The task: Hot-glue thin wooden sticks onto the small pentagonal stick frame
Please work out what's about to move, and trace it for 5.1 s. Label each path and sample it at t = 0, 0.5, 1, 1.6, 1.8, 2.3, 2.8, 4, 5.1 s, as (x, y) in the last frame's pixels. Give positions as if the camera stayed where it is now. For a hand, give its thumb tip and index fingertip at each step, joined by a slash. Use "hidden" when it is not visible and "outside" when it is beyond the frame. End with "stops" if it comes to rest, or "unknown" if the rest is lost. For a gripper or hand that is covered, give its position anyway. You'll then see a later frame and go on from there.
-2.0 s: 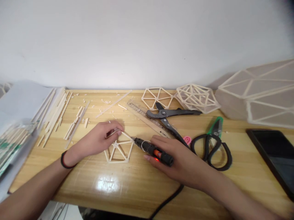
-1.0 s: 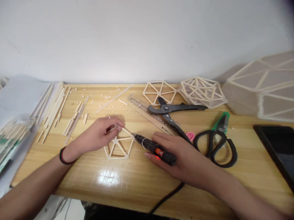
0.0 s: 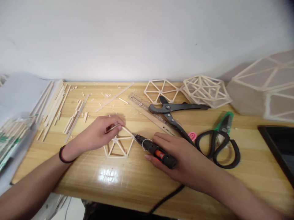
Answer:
right hand: (148, 154)/(157, 157) (148, 153)/(157, 156) (149, 154)/(158, 157) (149, 154)/(158, 158) (148, 154)/(158, 158) (150, 153)/(158, 157) (150, 154)/(157, 157) (145, 160)/(153, 159) (145, 158)/(156, 160)

